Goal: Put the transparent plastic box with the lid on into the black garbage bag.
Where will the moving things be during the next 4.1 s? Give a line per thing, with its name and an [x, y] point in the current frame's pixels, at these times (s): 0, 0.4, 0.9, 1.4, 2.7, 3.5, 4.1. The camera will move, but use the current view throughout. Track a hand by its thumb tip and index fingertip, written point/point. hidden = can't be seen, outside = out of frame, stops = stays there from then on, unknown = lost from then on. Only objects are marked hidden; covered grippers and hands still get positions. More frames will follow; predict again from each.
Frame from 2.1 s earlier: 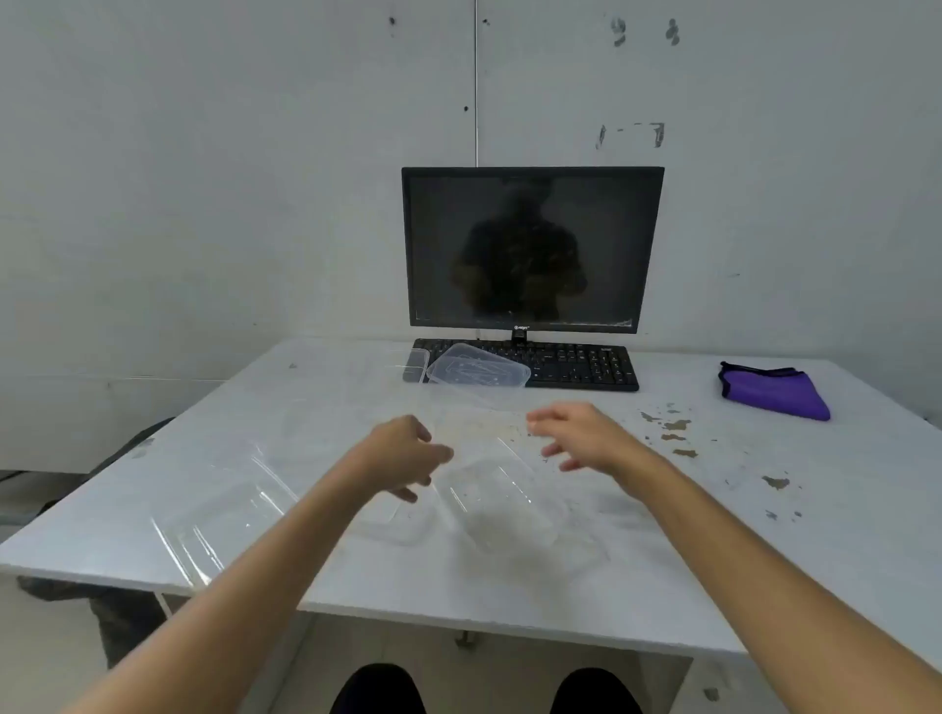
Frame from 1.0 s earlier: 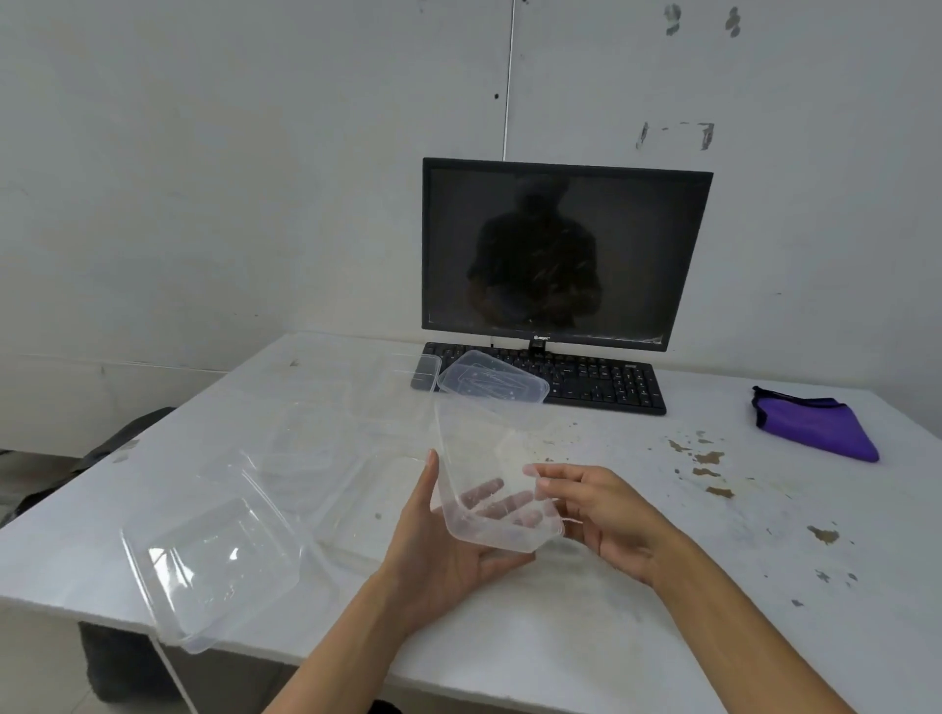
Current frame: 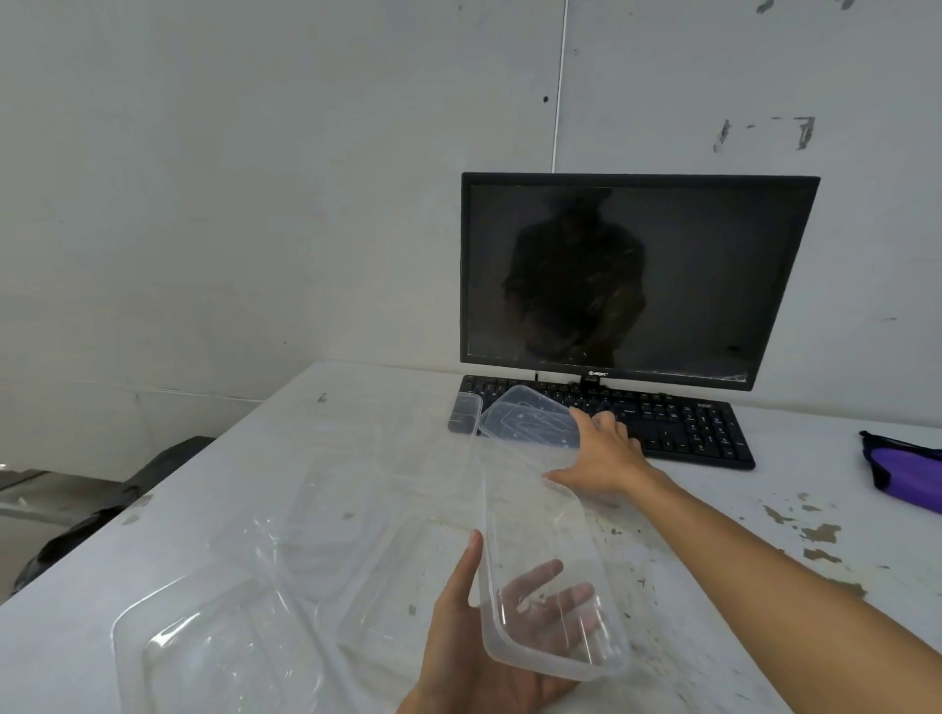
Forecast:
transparent plastic box: [548, 574] [545, 571] [526, 584] [533, 611] [545, 615] [96, 566] [78, 441]
transparent plastic lid: [530, 420] [561, 403] [547, 590] [547, 589] [548, 611] [98, 553] [71, 432]
left hand: [506, 539]/[575, 590] [490, 533]/[567, 576] [488, 556]/[543, 554] [501, 577]/[534, 552] [522, 647]/[525, 603] [42, 549]/[105, 529] outside/[8, 616]
right hand: [540, 476]/[572, 408] [552, 447]/[588, 412] [580, 668]/[587, 568] [565, 676]/[576, 581] [634, 628]/[593, 627] [213, 582]/[196, 595] [111, 411]/[144, 409]

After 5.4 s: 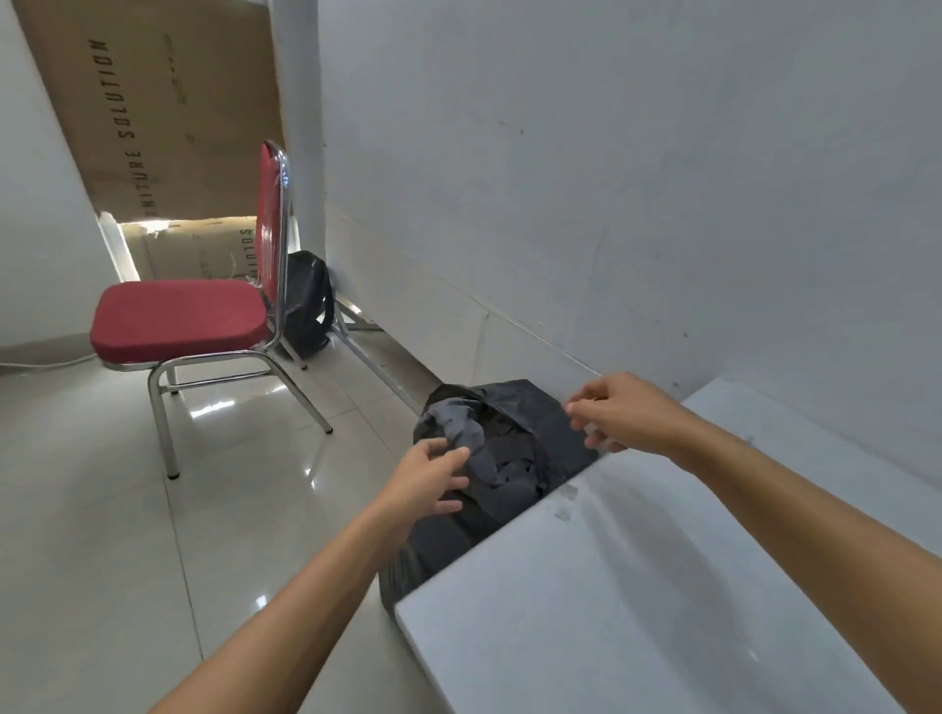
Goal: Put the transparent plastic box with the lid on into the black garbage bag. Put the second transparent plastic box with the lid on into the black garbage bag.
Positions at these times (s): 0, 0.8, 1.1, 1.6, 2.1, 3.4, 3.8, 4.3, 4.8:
black garbage bag: [486, 471] [507, 481] stops
left hand: [467, 449]/[452, 443] outside outside outside outside outside unknown
right hand: [571, 405]/[565, 414] outside outside outside outside outside unknown

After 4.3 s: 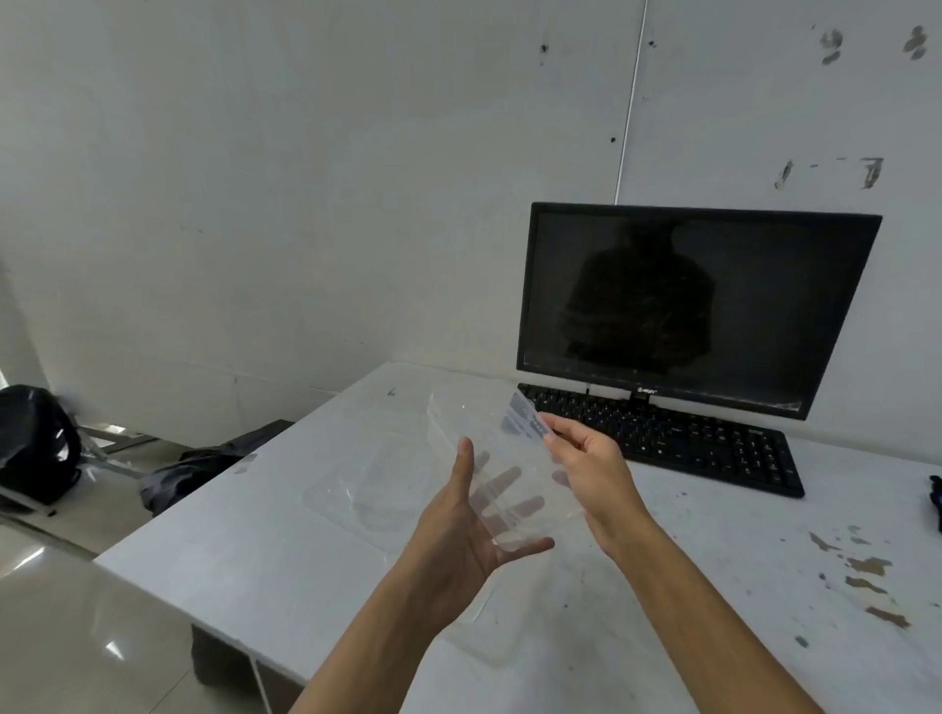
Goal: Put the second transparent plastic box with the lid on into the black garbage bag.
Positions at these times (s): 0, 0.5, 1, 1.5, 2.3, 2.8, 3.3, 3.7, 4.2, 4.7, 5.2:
transparent plastic box: [493, 478] [481, 477] [495, 459] [420, 520] [264, 417] [223, 425] [233, 488] [225, 482] hidden hidden hidden
transparent plastic lid: [493, 442] [478, 464] [495, 450] [422, 513] [271, 413] [225, 424] [233, 487] [226, 480] hidden hidden hidden
black garbage bag: [203, 468] [203, 468] [203, 468] [203, 468] [203, 468] [227, 505] [239, 512] [225, 493] [226, 485] [209, 473] [209, 473]
left hand: [477, 443]/[499, 448] [492, 497]/[489, 458] [472, 489]/[471, 457] [390, 466]/[409, 464] [152, 421]/[174, 425] [164, 464]/[135, 488] [156, 475]/[167, 485] [149, 451]/[168, 453] [149, 435]/[141, 446] [226, 417]/[233, 414] [368, 495]/[378, 493]
right hand: [545, 431]/[534, 414] [529, 444]/[519, 429] [532, 441]/[515, 458] [459, 423]/[433, 453] [295, 408]/[306, 420] [232, 408]/[251, 404] [235, 462]/[252, 466] [236, 462]/[253, 461] [223, 427]/[214, 432] [319, 404]/[310, 408] [479, 493]/[496, 496]

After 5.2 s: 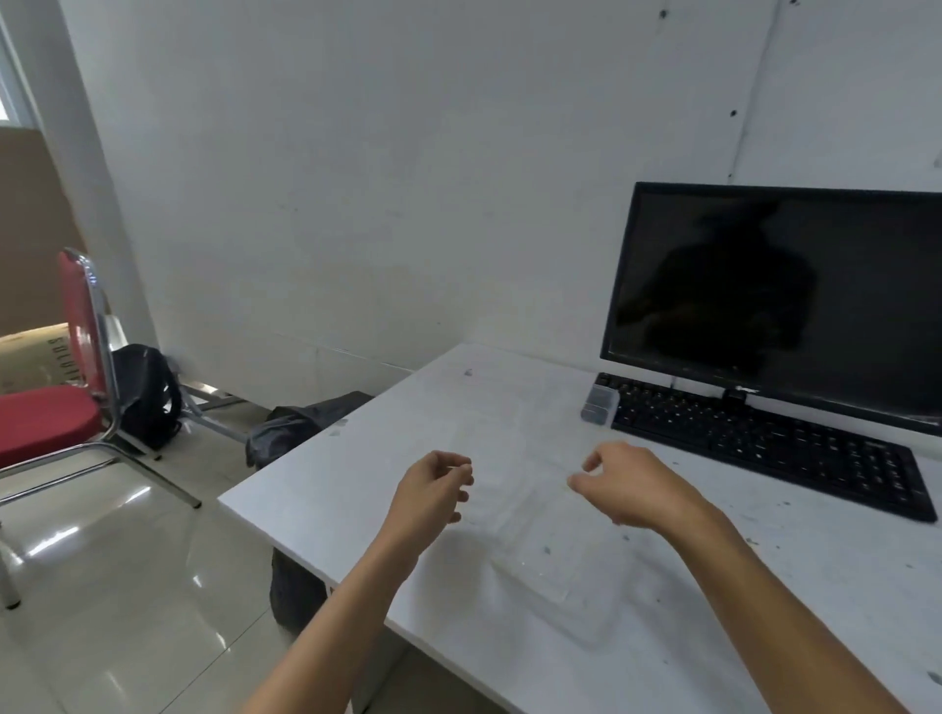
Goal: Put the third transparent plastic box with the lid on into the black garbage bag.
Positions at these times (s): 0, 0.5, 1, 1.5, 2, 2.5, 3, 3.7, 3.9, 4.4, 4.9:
transparent plastic box: [556, 548] [543, 547] [468, 482] [396, 434] [402, 462] [400, 431] [391, 428] [373, 433] [371, 434] [369, 431] [370, 457]
transparent plastic lid: hidden hidden hidden hidden [465, 385] [446, 346] [394, 374] [378, 414] [374, 413] [377, 414] [371, 447]
left hand: [462, 468]/[470, 466] [498, 489]/[505, 505] [433, 451]/[486, 460] [369, 411]/[410, 422] [345, 451]/[403, 450] [370, 413]/[422, 426] [366, 403]/[406, 409] [362, 421]/[395, 407] [362, 417]/[392, 410] [362, 416]/[396, 403] [394, 459]/[388, 432]
right hand: [575, 477]/[589, 482] [602, 531]/[620, 468] [519, 475]/[516, 452] [492, 374]/[484, 372] [447, 404]/[469, 370] [443, 364]/[466, 320] [386, 404]/[416, 359] [357, 413]/[395, 391] [362, 409]/[395, 390] [356, 410]/[394, 392] [362, 424]/[393, 394]

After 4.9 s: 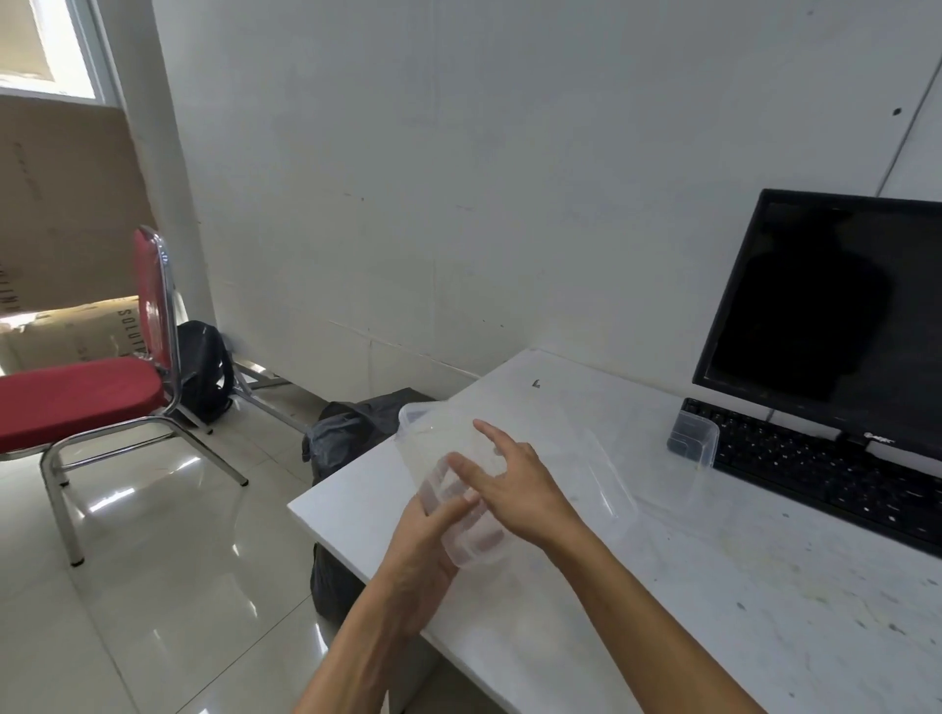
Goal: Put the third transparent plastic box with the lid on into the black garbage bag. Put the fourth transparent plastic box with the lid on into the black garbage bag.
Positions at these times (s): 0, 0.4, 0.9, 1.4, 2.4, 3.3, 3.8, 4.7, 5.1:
transparent plastic box: [456, 486] [433, 467] [405, 442] [397, 380] hidden hidden hidden hidden hidden
transparent plastic lid: [456, 474] [432, 459] [403, 433] [395, 374] hidden hidden hidden hidden hidden
transparent plastic box: [586, 483] [586, 483] [586, 483] [586, 483] [586, 483] [586, 483] [582, 510] [472, 481] [443, 481]
transparent plastic lid: [578, 544] [578, 544] [578, 544] [578, 544] [578, 544] [578, 544] [578, 544] [578, 544] [537, 507]
black garbage bag: [353, 434] [353, 434] [353, 434] [367, 466] [368, 457] [359, 432] stops
left hand: [493, 497]/[472, 456] [405, 471]/[417, 446] [368, 445]/[385, 439] [331, 414]/[320, 425] [353, 392]/[354, 400] [503, 459]/[497, 462] [545, 486]/[540, 498] [430, 456]/[488, 473] [400, 458]/[470, 468]
right hand: [450, 448]/[476, 412] [480, 439]/[466, 446] [453, 450]/[445, 447] [415, 371]/[421, 371] [384, 398]/[387, 408] [592, 448]/[594, 441] [638, 490]/[640, 469] [556, 485]/[540, 486] [510, 537]/[551, 462]

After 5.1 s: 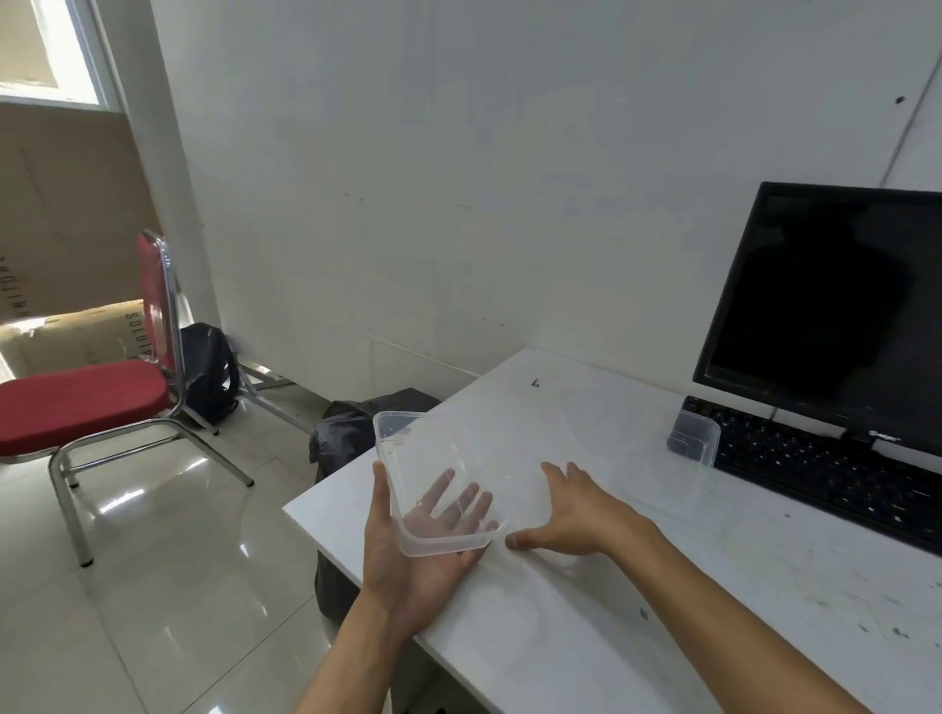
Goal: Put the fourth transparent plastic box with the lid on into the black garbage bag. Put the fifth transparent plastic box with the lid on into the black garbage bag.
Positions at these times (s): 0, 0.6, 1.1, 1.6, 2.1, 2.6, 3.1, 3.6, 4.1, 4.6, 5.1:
transparent plastic box: [434, 483] [427, 482] [441, 482] [453, 489] [462, 484] [463, 460] [433, 382] [398, 441] [381, 433] hidden hidden
transparent plastic lid: [533, 508] [514, 452] [441, 457] [446, 478] [453, 480] [447, 449] [412, 358] [386, 411] [376, 407] hidden hidden
black garbage bag: [353, 434] [353, 434] [353, 434] [353, 434] [353, 434] [353, 434] [371, 432] [368, 462] [373, 448] [370, 442] [365, 415]
left hand: [391, 460]/[464, 470] [400, 462]/[439, 459] [432, 474]/[456, 441] [451, 479]/[457, 449] [420, 475]/[452, 470] [451, 481]/[455, 469] [354, 398]/[343, 394] [337, 429]/[333, 436] [326, 398]/[336, 404] [342, 411]/[322, 409] [439, 413]/[426, 403]
right hand: [505, 539]/[547, 462] [506, 464]/[558, 429] [436, 475]/[481, 435] [434, 486]/[483, 447] [520, 470]/[499, 475] [513, 459]/[501, 465] [459, 382]/[461, 380] [402, 412]/[414, 421] [395, 423]/[394, 416] [389, 379]/[373, 380] [492, 418]/[475, 418]

